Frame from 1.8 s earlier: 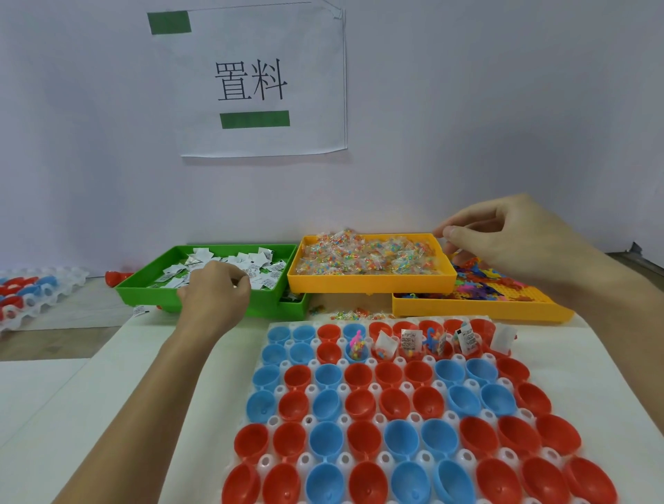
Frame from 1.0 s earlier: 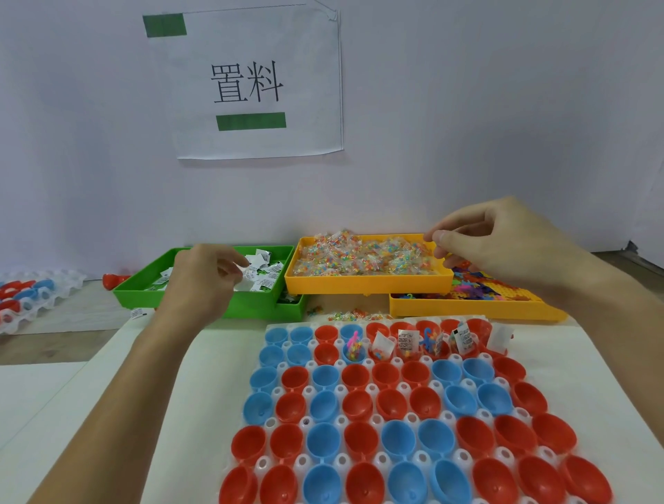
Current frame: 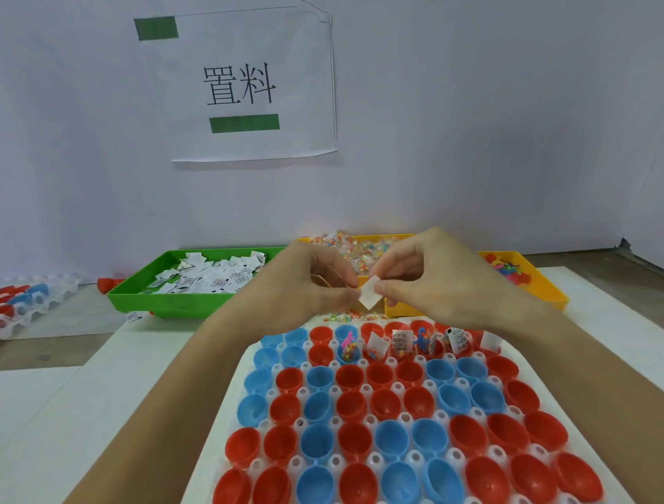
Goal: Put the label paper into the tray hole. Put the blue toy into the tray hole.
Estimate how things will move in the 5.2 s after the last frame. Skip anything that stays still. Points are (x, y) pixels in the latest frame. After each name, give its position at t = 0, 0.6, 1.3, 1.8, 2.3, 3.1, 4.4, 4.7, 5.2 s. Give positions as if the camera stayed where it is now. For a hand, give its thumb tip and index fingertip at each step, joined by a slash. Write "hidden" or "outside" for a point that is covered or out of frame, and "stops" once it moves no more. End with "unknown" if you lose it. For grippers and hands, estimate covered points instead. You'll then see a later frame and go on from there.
white label paper: (369, 293) (357, 331) (352, 345) stops
dark blue toy figure: hidden hidden hidden hidden hidden hidden (440, 238) (376, 257) (330, 272)
left hand: (363, 293)/(358, 290) (357, 347)/(342, 341) (343, 338)/(340, 342) (355, 352)/(351, 330) (354, 349)/(352, 335) (355, 341)/(351, 336) (368, 279)/(366, 279) (373, 248)/(375, 247) (329, 265)/(334, 262)
right hand: (370, 285)/(365, 280) (360, 322)/(352, 320) (350, 329)/(339, 334) (346, 335)/(332, 337) (356, 301)/(345, 309) (459, 235)/(445, 238) (444, 251)/(447, 242) (386, 273)/(381, 266) (393, 257)/(391, 251)

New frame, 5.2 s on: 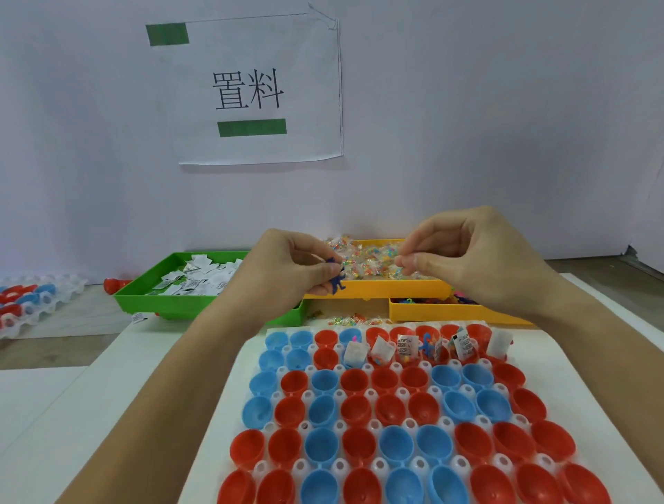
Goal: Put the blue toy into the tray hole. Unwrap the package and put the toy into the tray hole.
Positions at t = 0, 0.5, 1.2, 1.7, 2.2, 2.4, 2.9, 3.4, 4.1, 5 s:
dark blue toy figure: (336, 276) (327, 336) (323, 354) stops
left hand: (336, 269)/(340, 266) (331, 332)/(332, 329) (322, 347)/(330, 344) (327, 343)/(331, 328) (332, 302)/(332, 274) (332, 305)/(327, 268) (333, 305)/(327, 268) (334, 306)/(326, 269) (334, 305)/(327, 269) (373, 261)/(377, 247)
right hand: (400, 263)/(398, 256) (402, 265)/(397, 262) (408, 261)/(400, 261) (426, 258)/(413, 258) (417, 287)/(414, 270) (415, 283)/(415, 270) (424, 272)/(425, 288) (424, 268)/(418, 279) (431, 257)/(417, 260) (379, 255)/(376, 249)

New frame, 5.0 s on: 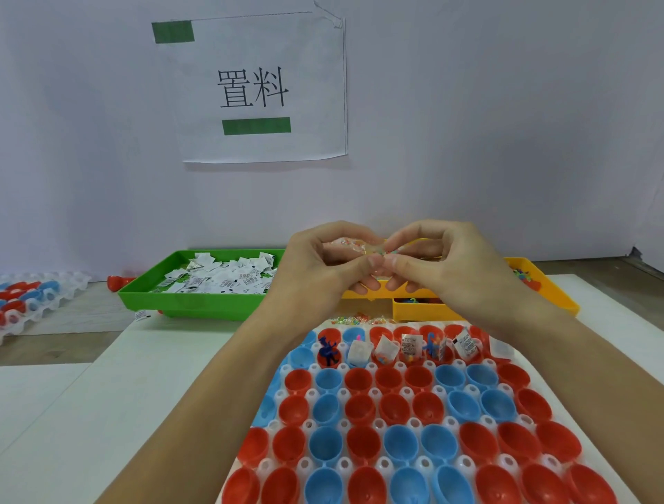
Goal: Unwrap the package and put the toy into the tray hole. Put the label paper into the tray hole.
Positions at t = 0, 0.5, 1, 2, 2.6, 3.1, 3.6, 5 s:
small clear packet of colorful pieces: (378, 257) (379, 264) (373, 279) (333, 351) (331, 357) stops
left hand: (378, 260)/(382, 246) (379, 270)/(379, 260) (379, 292)/(374, 282) (334, 350)/(338, 345) (341, 359)/(345, 352) (340, 344)/(342, 326) (277, 281)/(268, 287) (262, 269)/(263, 266)
right hand: (384, 254)/(381, 248) (386, 258)/(379, 255) (375, 283)/(370, 269) (393, 254)/(383, 255) (397, 251)/(385, 252) stops

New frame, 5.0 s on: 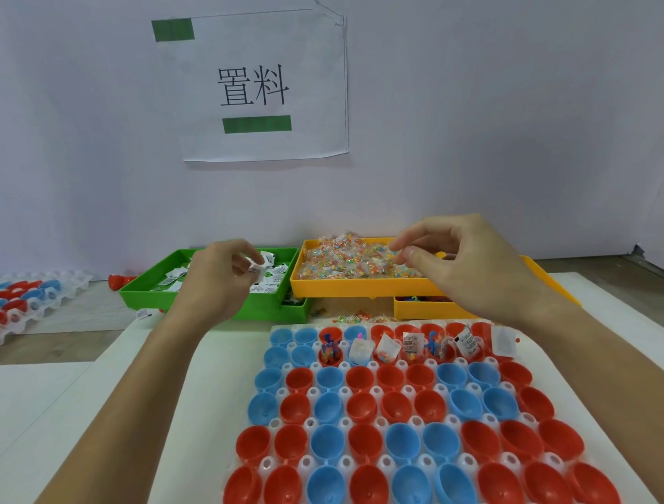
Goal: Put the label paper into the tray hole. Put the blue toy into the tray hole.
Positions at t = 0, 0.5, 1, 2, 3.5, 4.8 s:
white printed label paper: (257, 268) (336, 338) (331, 352) stops
left hand: (263, 267)/(264, 264) (338, 334)/(338, 331) (338, 348)/(333, 346) (342, 347)/(338, 346) (364, 311)/(342, 307) (368, 294)/(357, 295)
right hand: (401, 247)/(387, 250) (402, 245)/(388, 247) (405, 242)/(391, 245) (423, 232)/(407, 234) (465, 270)/(471, 311) (486, 254)/(473, 283)

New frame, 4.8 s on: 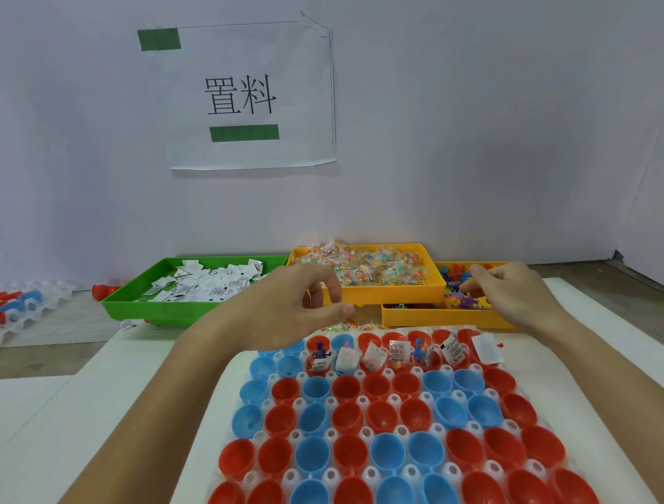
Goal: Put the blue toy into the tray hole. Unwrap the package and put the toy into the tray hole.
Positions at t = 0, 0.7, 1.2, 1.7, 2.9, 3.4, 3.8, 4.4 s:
dark blue toy dinosaur: hidden (386, 248) (322, 290) (286, 351) (283, 365) stops
left hand: (354, 303)/(343, 304) (364, 267)/(360, 241) (323, 297)/(326, 298) (292, 341)/(291, 343) (320, 285)/(320, 267) (338, 295)/(332, 277) (336, 277)/(342, 284) (302, 253)/(304, 256)
right hand: (471, 261)/(459, 290) (424, 224)/(397, 252) (384, 237)/(362, 266) (406, 225)/(381, 251) (425, 227)/(402, 242) (421, 226)/(397, 238) (421, 224)/(396, 237) (413, 229)/(390, 245)

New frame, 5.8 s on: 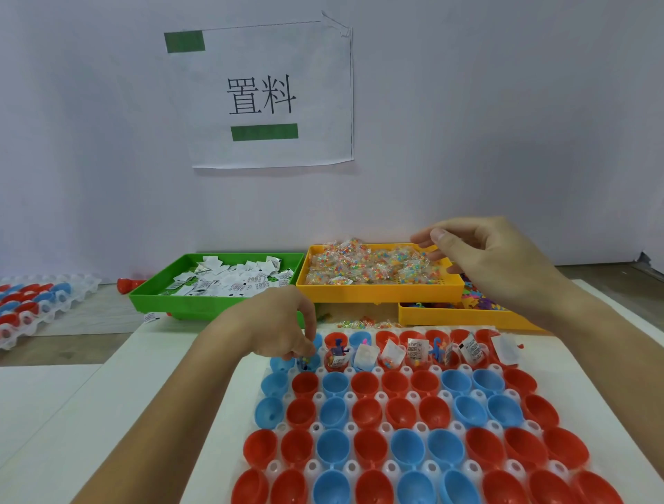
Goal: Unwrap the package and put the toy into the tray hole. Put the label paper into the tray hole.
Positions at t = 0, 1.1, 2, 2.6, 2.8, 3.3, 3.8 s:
white printed label paper: (341, 281) (341, 281) (336, 264) (334, 254) (338, 247) (377, 266) (337, 309)
left hand: (316, 348)/(314, 339) (319, 356)/(311, 331) (343, 276)/(345, 276) (325, 239)/(330, 243) (329, 233)/(337, 239) (377, 265)/(372, 251) (341, 300)/(337, 308)
right hand: (433, 228)/(408, 235) (438, 226)/(413, 234) (445, 220)/(421, 228) (428, 236)/(406, 247) (421, 246)/(403, 249) (389, 257)/(383, 249) (389, 265)/(377, 258)

